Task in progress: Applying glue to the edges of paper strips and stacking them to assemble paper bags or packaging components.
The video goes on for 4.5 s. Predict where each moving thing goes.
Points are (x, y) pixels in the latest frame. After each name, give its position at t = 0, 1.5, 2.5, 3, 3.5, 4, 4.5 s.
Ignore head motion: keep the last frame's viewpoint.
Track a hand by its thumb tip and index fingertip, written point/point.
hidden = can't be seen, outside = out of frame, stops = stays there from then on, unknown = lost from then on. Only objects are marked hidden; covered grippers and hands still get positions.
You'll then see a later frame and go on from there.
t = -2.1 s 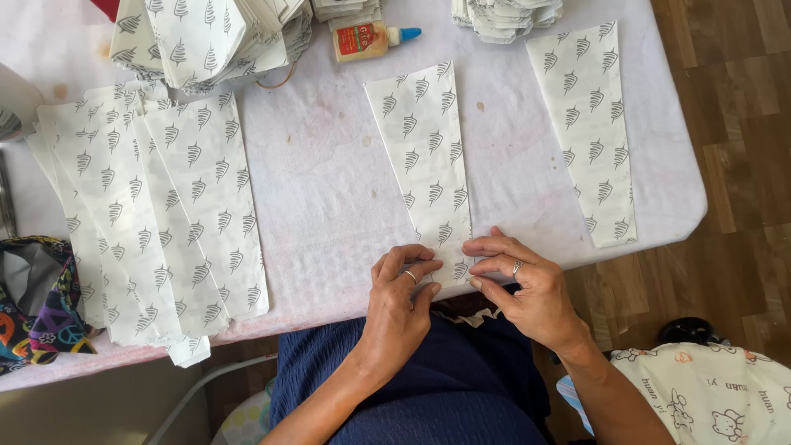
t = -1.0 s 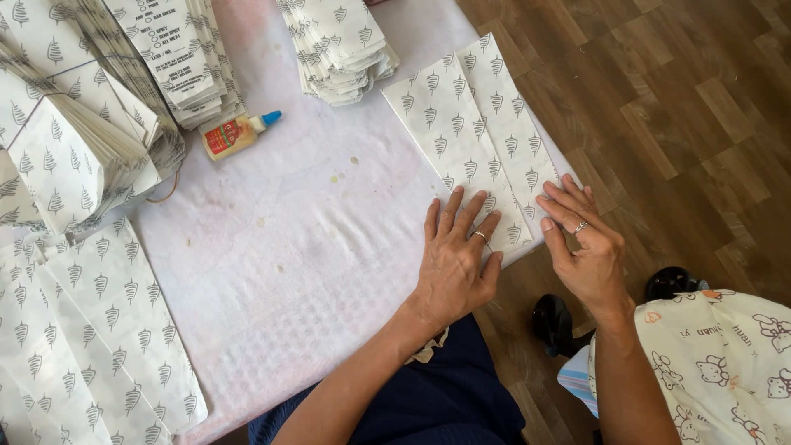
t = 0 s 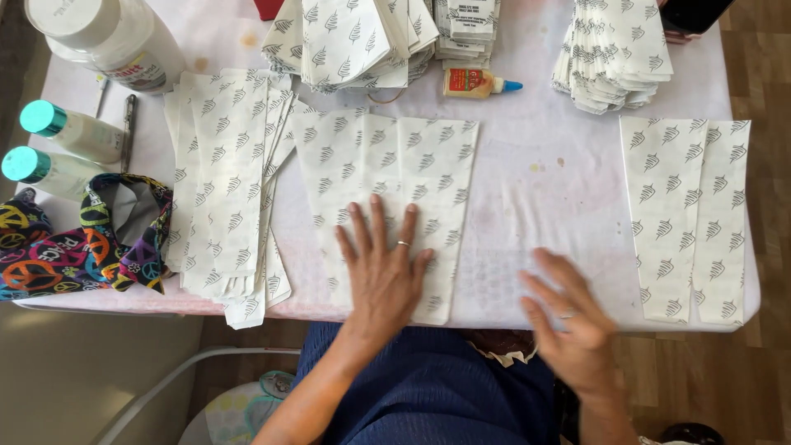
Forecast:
white leaf-print paper strip: (433, 216) (500, 204) (588, 206) (602, 207) (611, 210) stops
white leaf-print paper strip: (378, 198) (409, 207) (409, 207) (409, 207) (411, 205) (488, 202) (486, 206)
white leaf-print paper strip: (331, 198) (365, 199) stops
left hand: (432, 249)/(413, 204) (496, 303)/(494, 304) (579, 307)/(600, 283) (614, 311)/(634, 288) (416, 270)/(416, 230) (473, 289)/(480, 276) (483, 318)/(480, 310)
right hand: (524, 299)/(524, 276) (510, 306)/(515, 305) (685, 315)/(690, 299) (672, 313)/(678, 300) (632, 301)/(638, 291) (490, 320)/(498, 299) (503, 318)/(504, 309)

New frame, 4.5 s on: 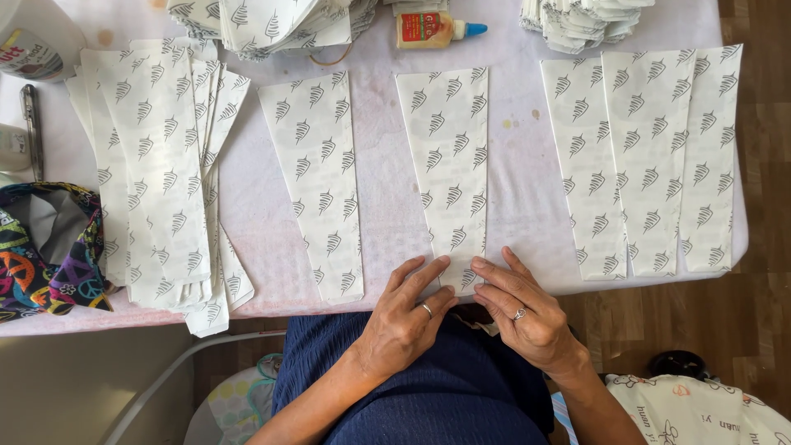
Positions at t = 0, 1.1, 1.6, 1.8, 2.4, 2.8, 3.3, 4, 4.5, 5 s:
white leaf-print paper strip: (450, 176) (481, 170) (522, 163) (527, 164) (532, 167) (537, 172) stops
white leaf-print paper strip: (316, 183) (316, 183) (316, 183) (316, 183) (316, 183) (322, 183) (425, 174) (430, 175) (430, 173) (458, 170)
left hand: (456, 298)/(450, 291) (485, 274)/(514, 260) (548, 273)/(560, 241) (561, 270)/(571, 241) (558, 266)/(574, 245) (332, 263)/(332, 233) (425, 281)/(426, 261) (432, 288)/(428, 286) (427, 288)/(433, 271) (461, 281)/(482, 250)
right hand: (477, 296)/(476, 287) (609, 270)/(608, 250) (606, 274)/(611, 258) (605, 273)/(612, 257) (603, 273)/(611, 259) (599, 277)/(607, 268) (451, 299)/(452, 282) (455, 290)/(456, 289) (458, 283)/(457, 280) (559, 271)/(554, 255)

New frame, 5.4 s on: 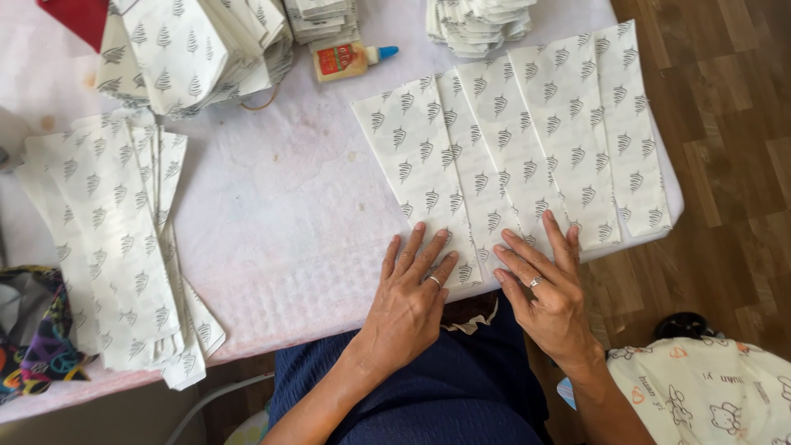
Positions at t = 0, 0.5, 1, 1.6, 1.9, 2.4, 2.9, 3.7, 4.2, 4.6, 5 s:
white leaf-print paper strip: hidden (97, 247) (275, 209) (320, 213) (328, 209) (333, 207) (338, 201) (374, 193) (375, 201) stops
white leaf-print paper strip: hidden hidden (261, 214) (280, 223) (282, 222) (282, 222) (282, 222) (282, 222) (279, 219) (333, 210) (326, 211)
left hand: (440, 286)/(456, 254) (202, 292)/(204, 238) (320, 271)/(280, 237) (314, 286)/(297, 256) (366, 322)/(356, 307) (359, 309)/(360, 309) (351, 308)/(361, 290) (382, 309)/(410, 273) (298, 307)/(318, 265) (348, 285)/(349, 248) (356, 316)/(347, 307)
right hand: (497, 266)/(496, 250) (499, 267)/(502, 255) (398, 299)/(385, 286) (376, 318)/(366, 297) (383, 315)/(377, 305) (379, 302)/(379, 304) (389, 296)/(383, 296) (450, 285)/(445, 268) (424, 300)/(416, 285) (414, 301)/(402, 287) (385, 315)/(376, 297)

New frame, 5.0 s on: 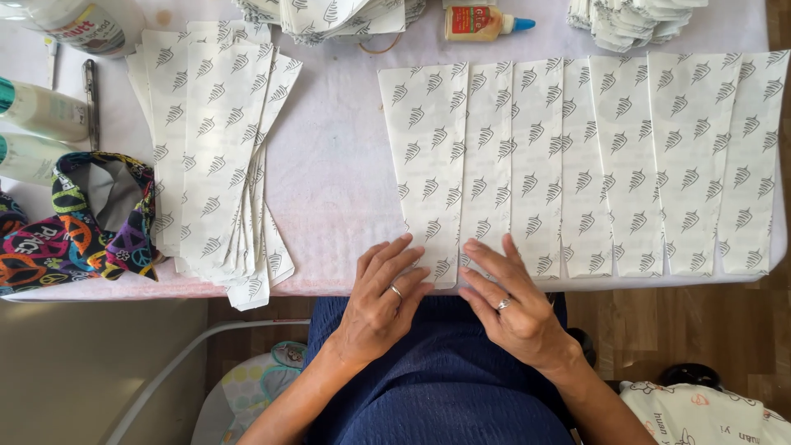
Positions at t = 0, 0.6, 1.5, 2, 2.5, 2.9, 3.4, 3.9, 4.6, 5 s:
white leaf-print paper strip: hidden hidden (211, 150) (226, 144) (334, 172) (338, 179) (344, 173) hidden hidden hidden
white leaf-print paper strip: hidden hidden hidden hidden hidden (265, 130) (206, 111) (132, 129) (368, 167) (377, 173)
left hand: (432, 283)/(428, 271) (430, 279)/(426, 276) (280, 221)/(258, 203) (234, 214)/(243, 212) (415, 263)/(373, 225) (301, 185)/(239, 149) (240, 180)/(185, 159) (187, 190)/(157, 181) (367, 250)/(368, 225) (388, 260)/(387, 231)
right hand: (462, 288)/(461, 268) (440, 277)/(446, 279) (442, 280)/(446, 279) (443, 280)/(445, 279) (444, 281)/(442, 276) (372, 304)/(355, 273) (462, 249)/(452, 248) unknown

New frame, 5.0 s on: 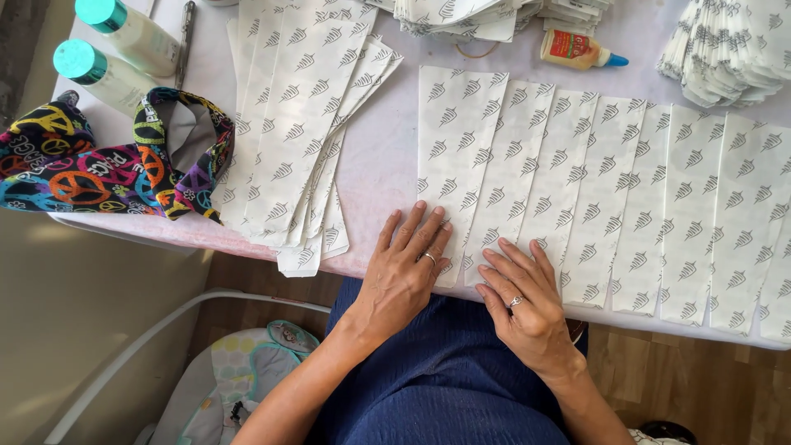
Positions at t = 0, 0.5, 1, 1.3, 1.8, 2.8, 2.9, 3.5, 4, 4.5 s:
white leaf-print paper strip: hidden hidden hidden hidden hidden (306, 111) (306, 111) (360, 127) (426, 159) (412, 164)
left hand: (446, 257)/(451, 228) (431, 291)/(431, 274) (434, 276)/(429, 274) (438, 273)/(433, 268) (429, 273)/(443, 252) (349, 222)/(364, 203) (318, 186)/(300, 165) (349, 203)/(340, 199) (408, 249)/(413, 228) (406, 251)/(403, 232)
right hand: (481, 281)/(481, 270) (448, 288)/(454, 275) (446, 277)/(451, 277) (451, 274)/(452, 274) (514, 279)/(513, 266) (447, 276)/(448, 272) (447, 275)/(448, 272) (447, 277)/(448, 272) (447, 276)/(445, 264) (445, 275)/(442, 259)

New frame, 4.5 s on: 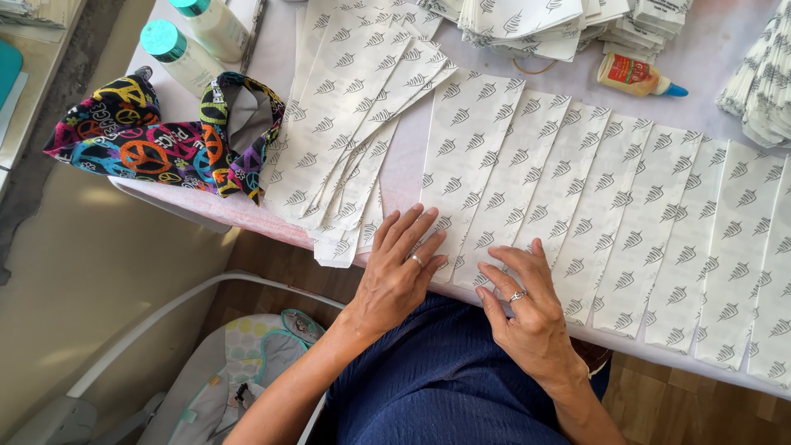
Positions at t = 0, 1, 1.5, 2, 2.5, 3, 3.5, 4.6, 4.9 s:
white leaf-print paper strip: hidden hidden hidden hidden (347, 107) (362, 109) (404, 124) (406, 147) (409, 145)
left hand: (444, 255)/(443, 236) (426, 265)/(422, 260) (385, 217)/(370, 191) (376, 199)/(314, 145) (326, 185)/(311, 157) (373, 172)/(340, 184) (395, 231)/(401, 214) (371, 256)/(372, 249) (373, 247)/(373, 242)
right hand: (480, 284)/(479, 267) (437, 269)/(443, 269) (440, 272)/(442, 273) (442, 272)/(443, 272) (442, 272)/(444, 272) (440, 274)/(441, 273) (441, 273)/(435, 262) (382, 259)/(387, 257) (389, 255)/(395, 254)

